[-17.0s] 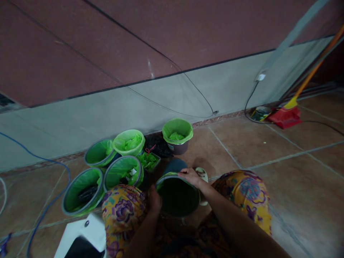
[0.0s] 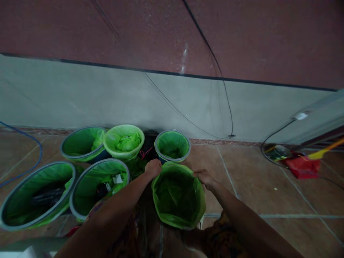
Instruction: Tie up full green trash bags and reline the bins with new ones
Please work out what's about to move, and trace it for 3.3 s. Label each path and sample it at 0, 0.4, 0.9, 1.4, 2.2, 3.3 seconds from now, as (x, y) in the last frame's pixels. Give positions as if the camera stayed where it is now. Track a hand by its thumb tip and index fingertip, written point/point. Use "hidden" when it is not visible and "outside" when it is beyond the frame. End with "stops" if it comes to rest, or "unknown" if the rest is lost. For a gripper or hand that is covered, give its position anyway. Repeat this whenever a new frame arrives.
left hand: (161, 168)/(163, 170) (158, 163)/(158, 160) (162, 161)/(165, 156) (162, 166)/(165, 158) (162, 158)/(163, 157) (184, 158)/(181, 156)
right hand: (192, 175)/(192, 177) (192, 168)/(191, 170) (186, 166)/(186, 162) (194, 178)/(193, 175) (194, 221)/(189, 216) (204, 170)/(199, 174)

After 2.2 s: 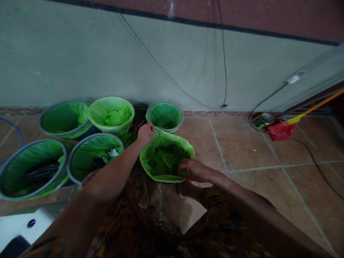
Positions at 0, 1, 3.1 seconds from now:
left hand: (153, 129)/(154, 129) (173, 119)/(171, 120) (180, 141)/(180, 145)
right hand: (185, 176)/(180, 174) (193, 131)/(188, 136) (183, 142)/(181, 148)

